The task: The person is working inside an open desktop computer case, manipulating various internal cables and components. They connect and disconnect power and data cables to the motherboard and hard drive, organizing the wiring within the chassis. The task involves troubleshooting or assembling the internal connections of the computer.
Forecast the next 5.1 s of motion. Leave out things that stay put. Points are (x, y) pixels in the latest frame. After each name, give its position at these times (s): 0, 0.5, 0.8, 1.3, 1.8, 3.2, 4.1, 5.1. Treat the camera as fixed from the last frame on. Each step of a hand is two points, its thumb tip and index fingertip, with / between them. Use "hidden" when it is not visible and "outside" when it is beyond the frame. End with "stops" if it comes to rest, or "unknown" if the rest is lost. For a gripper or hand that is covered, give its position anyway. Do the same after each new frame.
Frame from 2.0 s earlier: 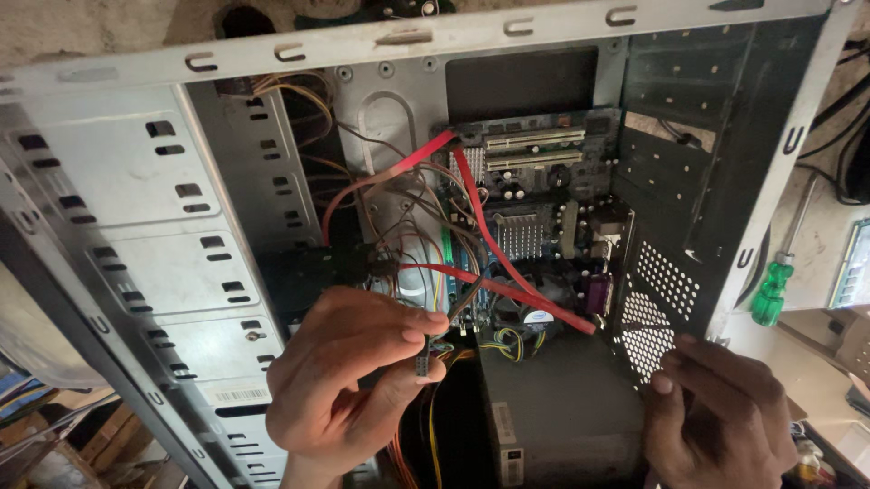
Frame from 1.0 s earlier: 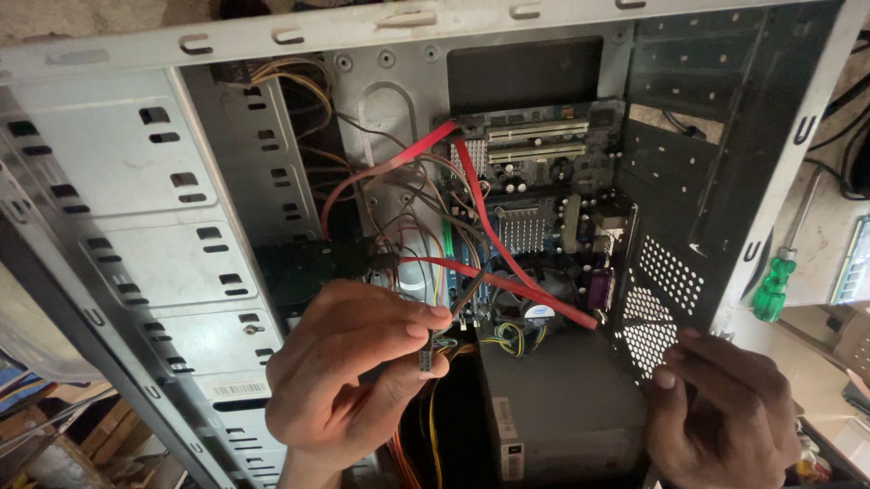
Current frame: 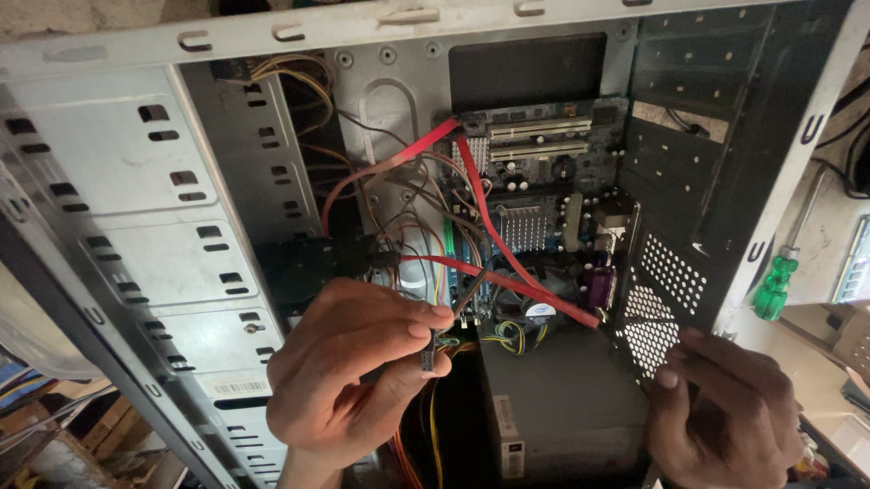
gray cable with black connector: (468, 293) (467, 298) (465, 300) (464, 303) (464, 293) (305, 349) (339, 343) (339, 343)
yellow and black power cable: (434, 424) (434, 424) (434, 424) (434, 424) (434, 424) (434, 424) (365, 453) (444, 405)
multicolored motherboard power cable bundle: (402, 459) (402, 459) (402, 459) (402, 459) (402, 459) (402, 459) (398, 485) (383, 457)
left hand: (444, 353)/(412, 331) (447, 355)/(413, 335) (442, 357)/(407, 339) (441, 361)/(407, 341) (429, 330)/(397, 315) (219, 465)/(193, 454) outside outside
right hand: (672, 364)/(691, 363) (671, 368)/(691, 360) (670, 365)/(688, 364) (672, 372)/(690, 369) (678, 356)/(690, 346) (587, 371)/(599, 378) (391, 487)/(388, 484) outside

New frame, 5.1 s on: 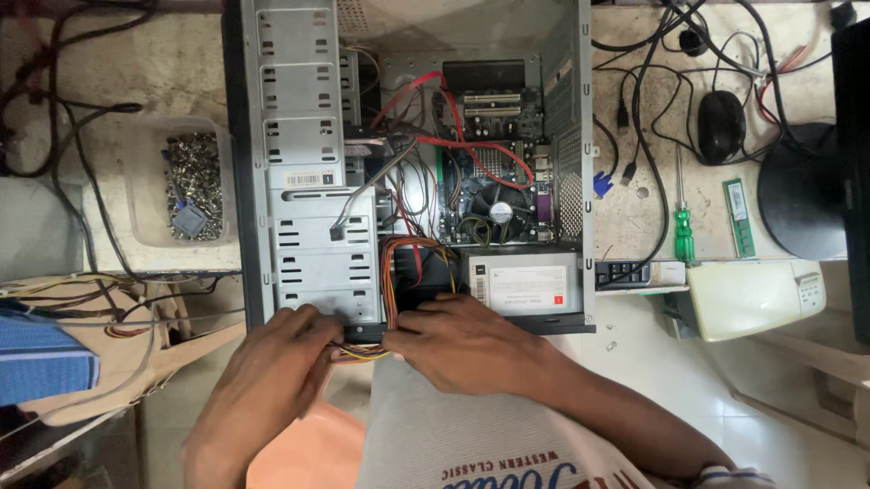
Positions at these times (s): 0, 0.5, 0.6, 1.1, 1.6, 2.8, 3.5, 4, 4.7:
red SATA data cable: (483, 147) (472, 129) (460, 105) (414, 39) (473, 80) (473, 80) (473, 80) (408, 87) (354, 34)
yellow and black power cable: (442, 258) (361, 272) (359, 271) (353, 269) (328, 246) (330, 244) (321, 252) (327, 249) (309, 267)
multicolored motherboard power cable bundle: (390, 299) (399, 318) (398, 319) (393, 309) stops
left hand: (326, 356)/(336, 337) (339, 362)/(329, 343) (346, 363)/(330, 342) (338, 345)/(320, 341) (310, 315)/(307, 317) (307, 308)/(306, 313) (301, 313)/(300, 321) (301, 317)/(302, 323) (275, 326)/(261, 317)
right hand: (407, 360)/(402, 349) (514, 142)/(510, 134) (508, 99)/(506, 95) (406, 84)/(385, 66) (403, 140)/(406, 126) (425, 126)/(418, 119) (345, 69)/(334, 74) (450, 83)/(454, 94) (419, 48)/(411, 37)

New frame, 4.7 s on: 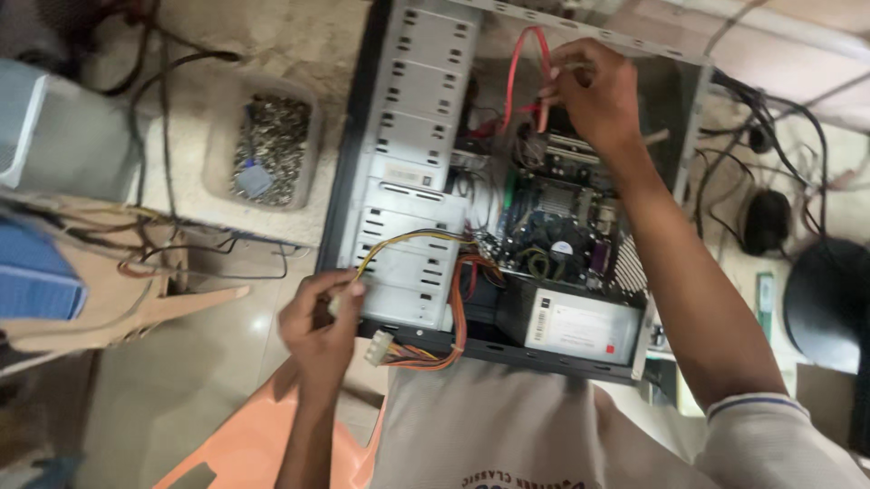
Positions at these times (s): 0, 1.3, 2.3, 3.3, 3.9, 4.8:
red SATA data cable: (530, 41) (600, 61) stops
yellow and black power cable: (397, 239) (511, 221) (470, 239) (467, 235) (464, 239) (460, 242)
left hand: (362, 283)/(351, 270) (640, 184)/(676, 182) (602, 220)/(596, 220) (586, 212)/(599, 220) (585, 210)/(605, 226) (578, 216)/(587, 221)
right hand: (561, 72)/(558, 61) (640, 320)/(665, 303) (633, 316)/(657, 301) (630, 316)/(656, 299) (629, 315)/(655, 296) (622, 315)/(647, 295)

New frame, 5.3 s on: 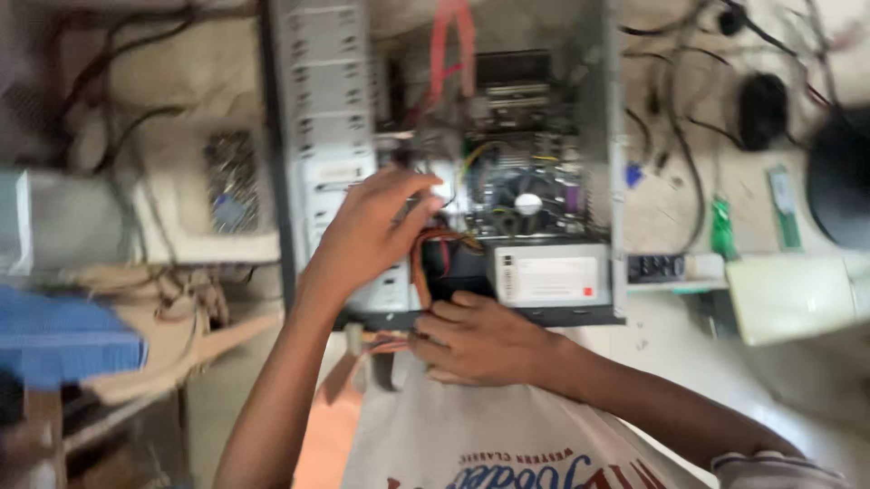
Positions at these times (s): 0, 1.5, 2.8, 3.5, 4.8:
multicolored motherboard power cable bundle: (420, 285) (459, 219) (458, 223) (462, 226) (426, 181)
left hand: (436, 207)/(432, 185) (548, 113)/(534, 116) (544, 138)/(529, 141) (539, 142)/(527, 134) (536, 138)/(519, 144)
right hand: (434, 374)/(423, 345) (550, 266)/(570, 242) (551, 257)/(571, 231) (611, 241)/(632, 218) (587, 257)/(596, 222)

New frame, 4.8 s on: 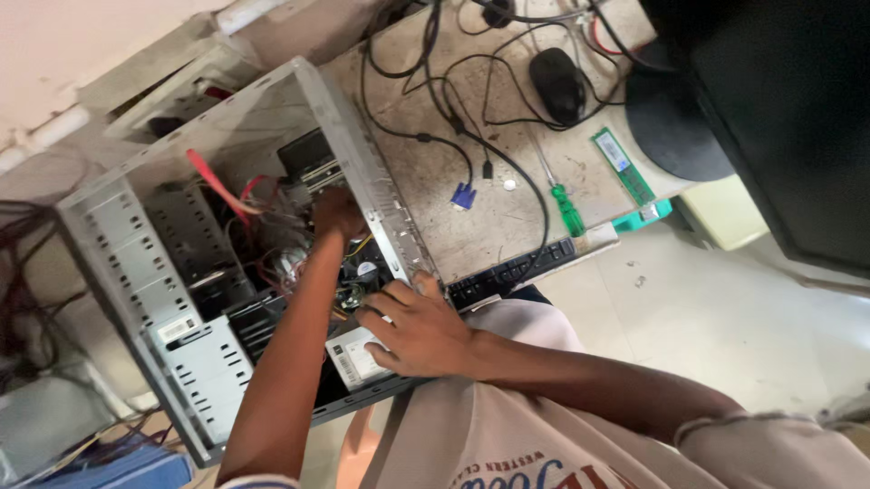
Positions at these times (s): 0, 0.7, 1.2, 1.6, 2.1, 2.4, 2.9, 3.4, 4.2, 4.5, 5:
gray cable with black connector: hidden hidden hidden hidden hidden hidden hidden (296, 285) (295, 318) (287, 256) (303, 250)
multicolored motherboard power cable bundle: (292, 278) (290, 282) (295, 268) (297, 267) (310, 261) (291, 289) stops
left hand: (371, 203)/(363, 211) (379, 203)/(368, 201) (366, 217)/(365, 197) (374, 211)/(370, 188) (372, 214)/(365, 196) (315, 298)/(307, 273) (189, 389)/(188, 377) (188, 390)/(187, 378) (196, 391)/(195, 377) (274, 382)/(278, 351) (344, 381)/(349, 388)
right hand: (370, 348)/(362, 317) (382, 366)/(370, 338) (377, 344)/(377, 318) (379, 350)/(374, 322) (378, 327)/(369, 306) (387, 328)/(382, 307) (303, 310)/(290, 290) (295, 296)/(299, 286) (330, 348)/(334, 357) (312, 286)/(314, 296) (333, 289)/(336, 295)

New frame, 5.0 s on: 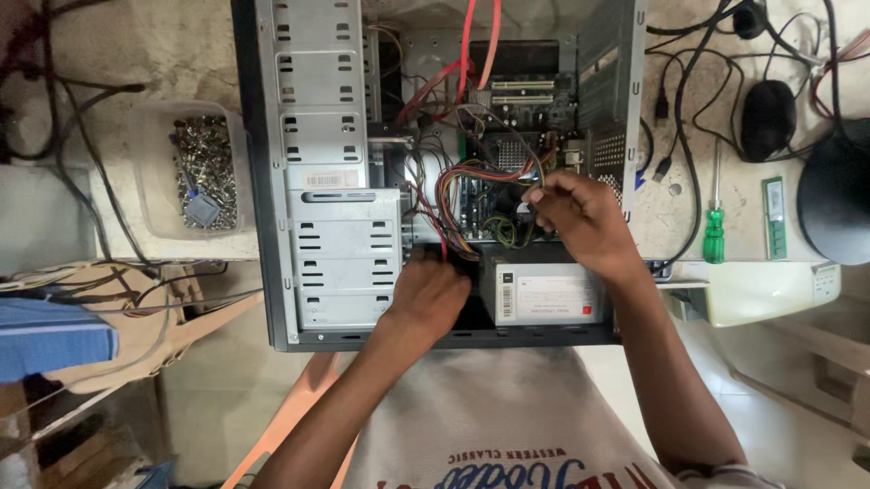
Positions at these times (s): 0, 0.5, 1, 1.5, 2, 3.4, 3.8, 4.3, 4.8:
gray cable with black connector: (523, 144) (532, 159) (526, 226) (483, 265) (435, 278) hidden hidden hidden hidden
drive power cable with white connector: (391, 48) (391, 48) (391, 48) (391, 48) hidden (414, 58) (424, 69) (432, 72) (435, 73)
left hand: (451, 294)/(450, 302) (452, 305)/(457, 302) (460, 221)/(472, 201) (471, 263)/(484, 243) (437, 256)/(444, 241) (421, 112)/(425, 82) (422, 90)/(429, 76) (416, 144)/(417, 119) (416, 143)/(416, 119)
right hand: (536, 198)/(530, 205) (537, 212)/(530, 212) (545, 271)/(547, 280) (511, 222)/(514, 221) (392, 51)/(394, 42) (441, 106)/(442, 82) (450, 98)/(444, 77) (452, 137)/(434, 127) (450, 139)/(439, 120)

